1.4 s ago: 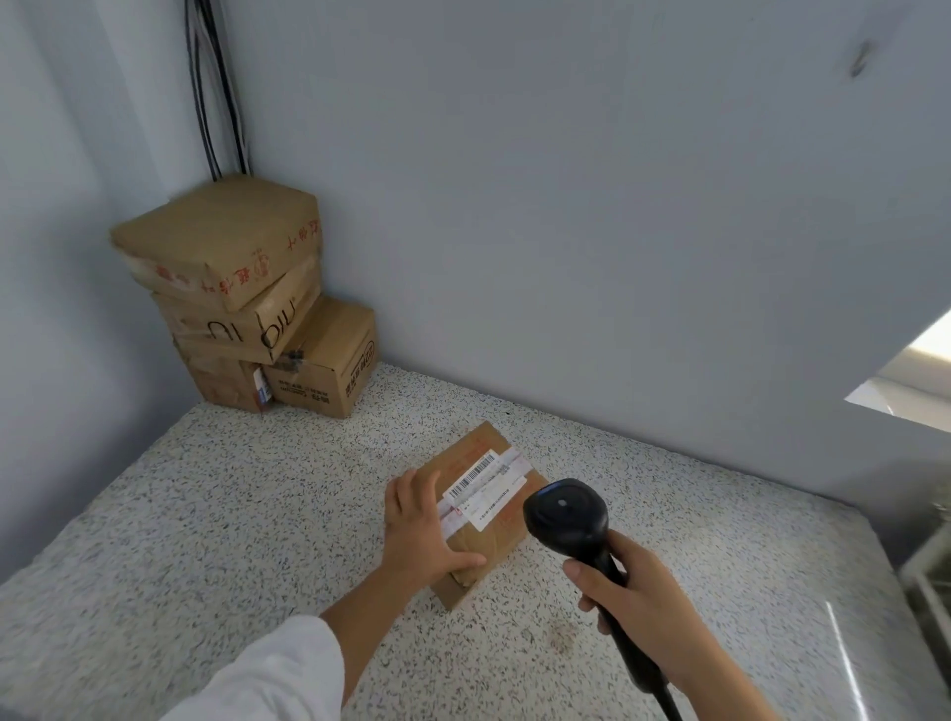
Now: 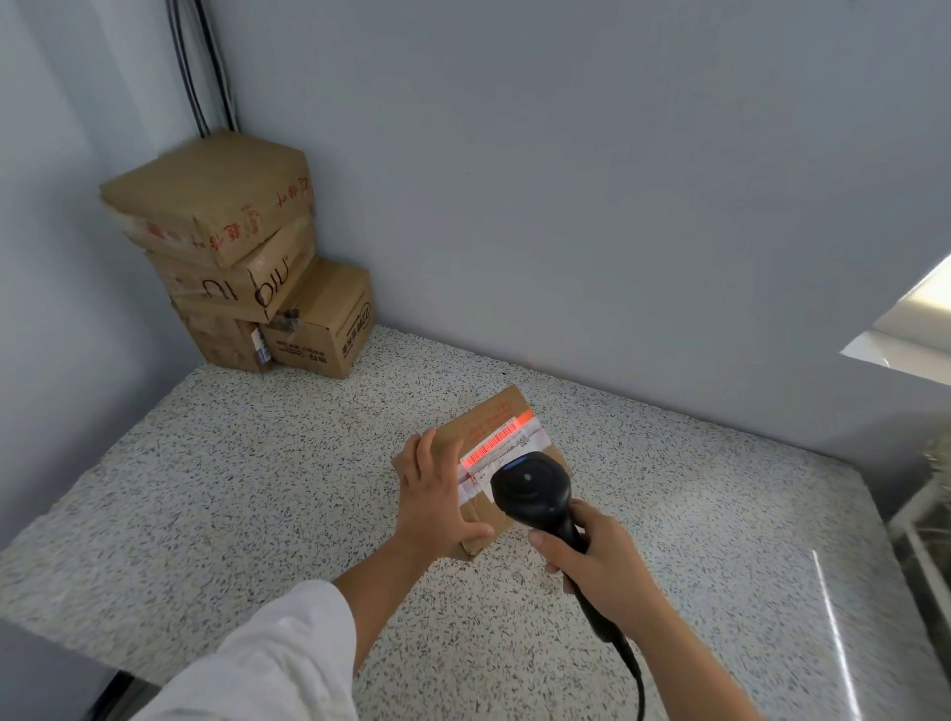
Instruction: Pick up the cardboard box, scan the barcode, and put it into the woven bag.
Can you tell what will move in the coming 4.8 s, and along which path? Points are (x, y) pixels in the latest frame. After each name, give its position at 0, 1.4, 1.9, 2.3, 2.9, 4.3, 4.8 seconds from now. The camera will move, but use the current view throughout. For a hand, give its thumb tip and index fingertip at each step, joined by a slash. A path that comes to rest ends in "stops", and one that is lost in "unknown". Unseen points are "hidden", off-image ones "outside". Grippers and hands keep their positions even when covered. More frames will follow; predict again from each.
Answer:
black barcode scanner: (547, 511) (611, 518) (622, 513) (607, 508) (925, 689) hidden hidden
cardboard box with white tape and label: (478, 468) (473, 470) (471, 470) (468, 469) (714, 474) outside outside
left hand: (498, 522)/(456, 434) (502, 529)/(450, 425) (497, 528)/(449, 424) (493, 529)/(450, 427) (716, 579)/(681, 420) outside outside
right hand: (527, 535)/(535, 532) (588, 537)/(593, 536) (593, 534)/(600, 526) (579, 524)/(586, 515) (854, 679)/(873, 671) unknown

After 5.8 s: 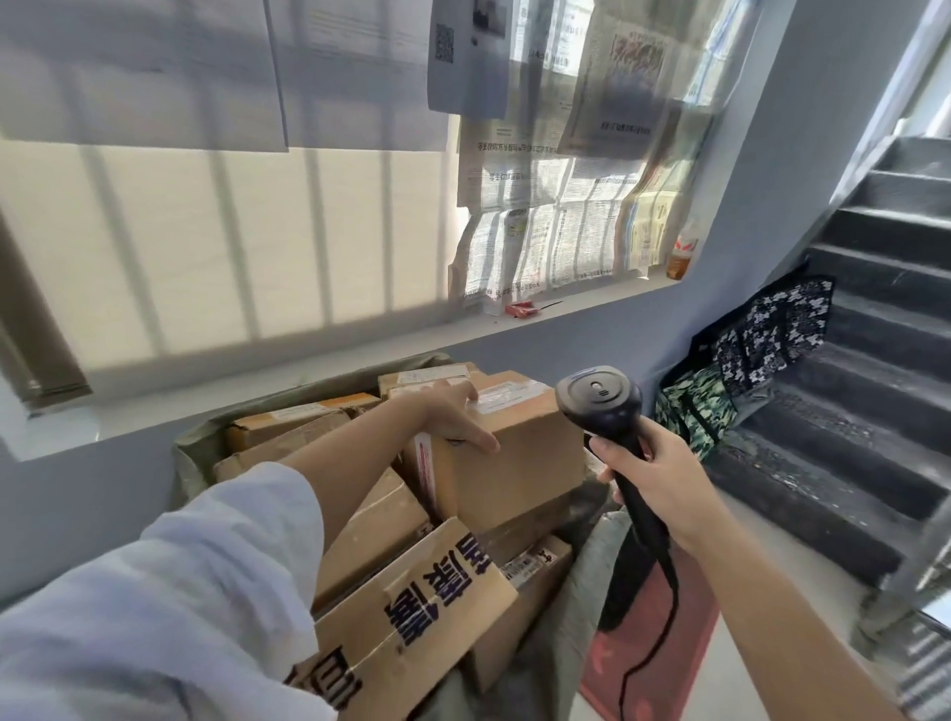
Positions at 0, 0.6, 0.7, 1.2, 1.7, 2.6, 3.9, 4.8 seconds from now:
black barcode scanner: (612, 425) (601, 451) (597, 459) (487, 537) outside hidden hidden hidden
cardboard box with white tape and label: (502, 446) (499, 456) (491, 457) (471, 466) (471, 466) hidden hidden hidden
left hand: (501, 442)/(477, 395) (489, 444)/(465, 406) (469, 438)/(450, 411) (297, 555)/(307, 505) outside unknown
right hand: (587, 441)/(592, 434) (573, 470)/(578, 461) (567, 476)/(574, 468) (450, 562)/(462, 543) outside unknown

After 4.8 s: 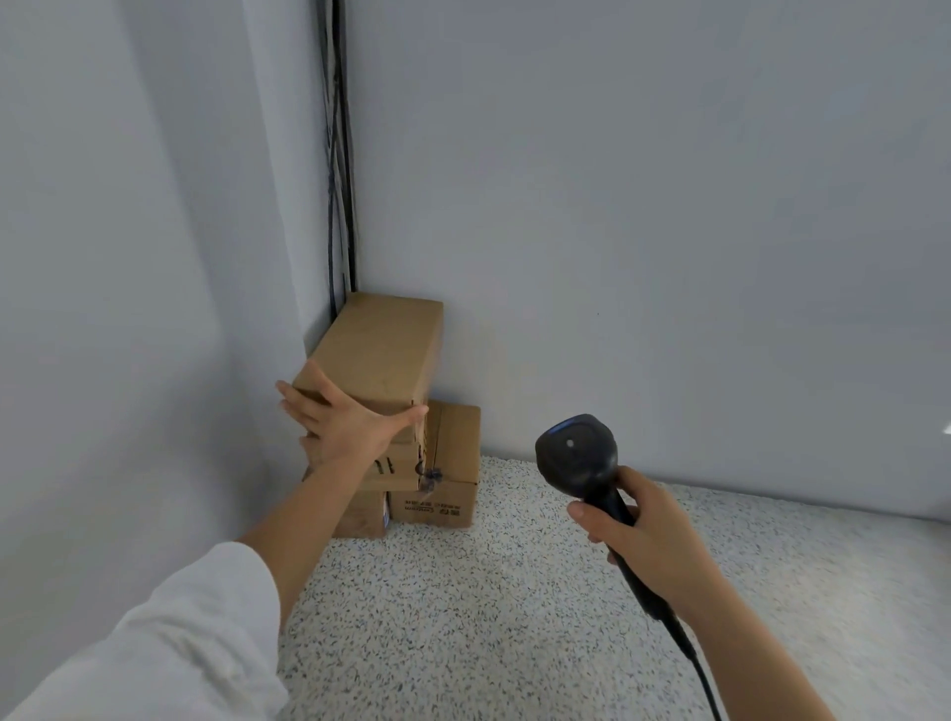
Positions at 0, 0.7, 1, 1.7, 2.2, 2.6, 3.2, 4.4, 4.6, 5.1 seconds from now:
black barcode scanner: (590, 477) (648, 504) (726, 583) outside outside outside outside outside outside outside
flat cardboard box with red writing: (376, 361) (418, 381) (487, 453) (665, 699) (620, 661) (626, 650) (588, 647) (620, 689) stops
left hand: (428, 408)/(309, 359) (454, 435)/(359, 382) (534, 556)/(431, 477) outside (605, 718)/(559, 666) (668, 719)/(625, 674) (592, 690)/(548, 674) outside/(555, 635) outside/(555, 636) outside/(560, 643)
right hand: (564, 503)/(577, 486) (618, 532)/(637, 512) (692, 613)/(712, 594) outside outside outside outside outside outside outside

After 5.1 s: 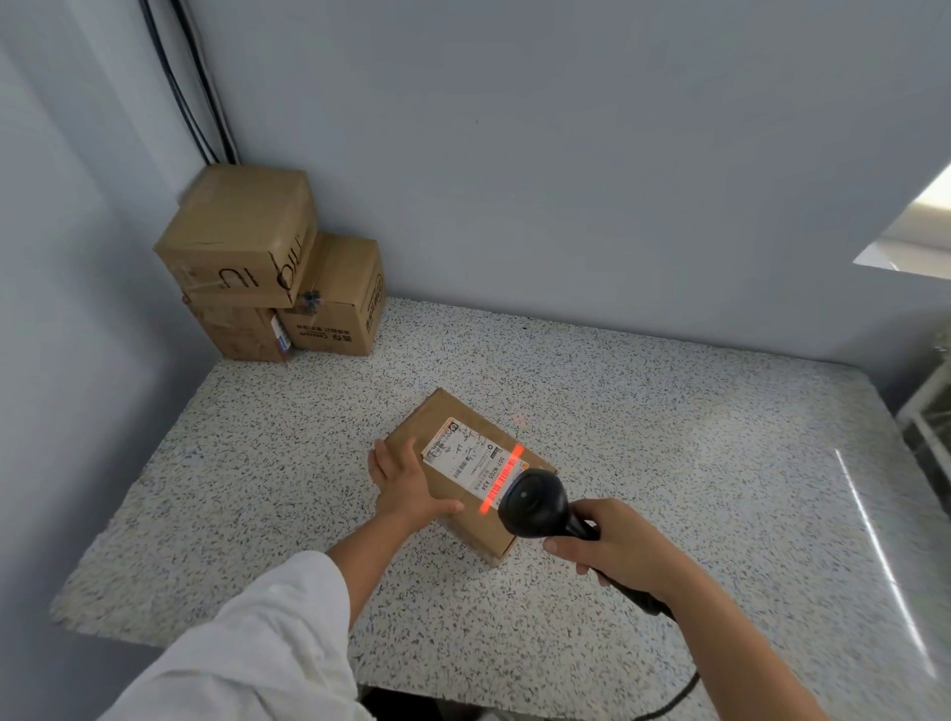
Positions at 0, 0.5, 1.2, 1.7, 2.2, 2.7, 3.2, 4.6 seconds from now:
black barcode scanner: (553, 516) (557, 507) (568, 457) (564, 459) (673, 522) outside hidden hidden
flat cardboard box with red writing: (465, 471) (469, 472) (472, 497) (476, 499) (560, 463) (831, 554) outside outside
left hand: (461, 504)/(410, 432) (463, 503)/(417, 412) (401, 484)/(473, 397) (397, 494)/(466, 408) (491, 498)/(524, 398) outside/(875, 550) outside outside
right hand: (543, 543)/(555, 540) (544, 536)/(551, 525) (548, 478)/(556, 465) (539, 478)/(551, 464) (636, 539)/(654, 517) outside unknown

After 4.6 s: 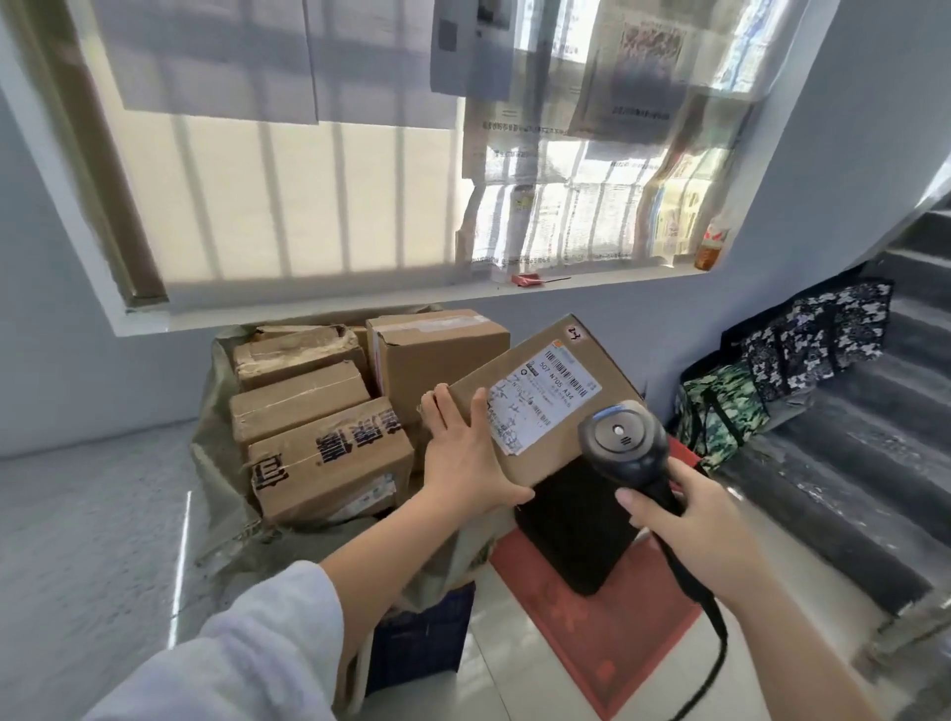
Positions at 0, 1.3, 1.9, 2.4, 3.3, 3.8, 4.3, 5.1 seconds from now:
black barcode scanner: (639, 468) (621, 406) (618, 408) (622, 412) (490, 495) (159, 672) outside outside
flat cardboard box with red writing: (532, 406) (449, 424) (463, 437) (471, 436) (470, 421) (470, 421) hidden hidden
left hand: (533, 485)/(478, 381) (466, 454)/(444, 394) (468, 442)/(451, 376) (486, 437)/(451, 374) (368, 625)/(335, 589) outside outside outside
right hand: (614, 492)/(620, 478) (609, 425)/(611, 417) (607, 427)/(610, 420) (609, 430)/(614, 425) (484, 530)/(478, 508) outside/(143, 656) outside outside

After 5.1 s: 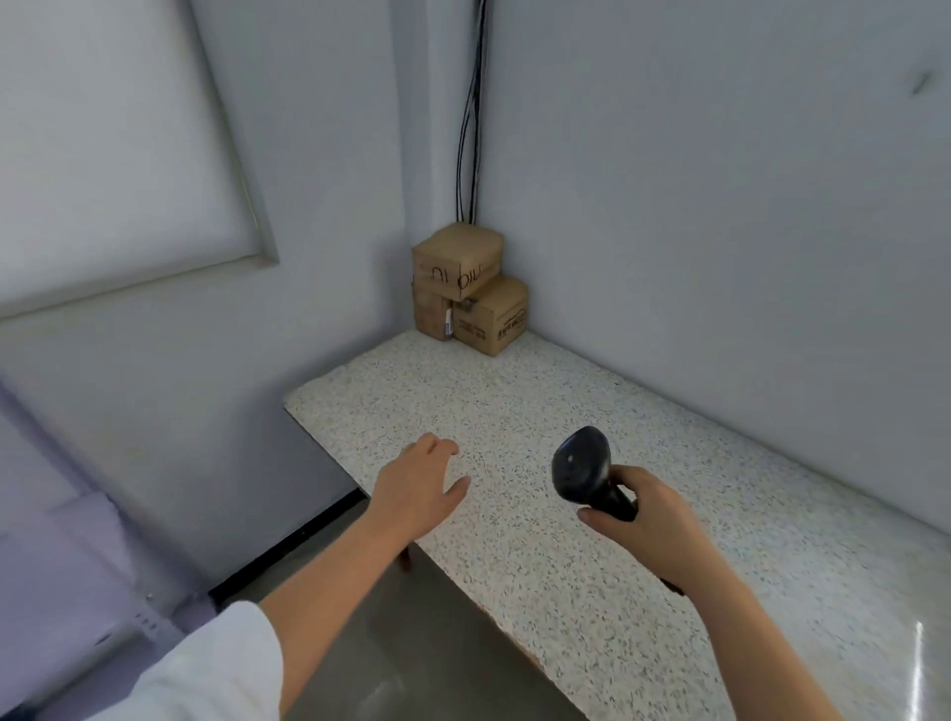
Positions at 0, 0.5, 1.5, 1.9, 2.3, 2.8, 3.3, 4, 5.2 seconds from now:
black barcode scanner: (596, 482) (514, 401) (477, 260) (470, 249) (473, 251) (479, 255) (480, 253) (519, 299) (613, 452)
cardboard box with black niu lettering: (458, 260) (458, 260) (458, 260) (457, 257) (466, 263) (469, 262) (469, 263) (515, 310) (555, 430)
left hand: (472, 466)/(460, 435) (407, 384)/(408, 363) (428, 262)/(415, 253) (443, 249)/(426, 253) (443, 254)/(443, 260) (448, 247)/(449, 270) (450, 251)/(452, 275) (487, 304)/(491, 292) (525, 497)/(539, 447)
right hand: (577, 504)/(586, 469) (493, 416)/(516, 403) (462, 269)/(474, 263) (455, 255)/(467, 252) (457, 257)/(470, 255) (462, 261)/(475, 262) (465, 261)/(473, 259) (501, 311)/(509, 305) (585, 458)/(599, 457)

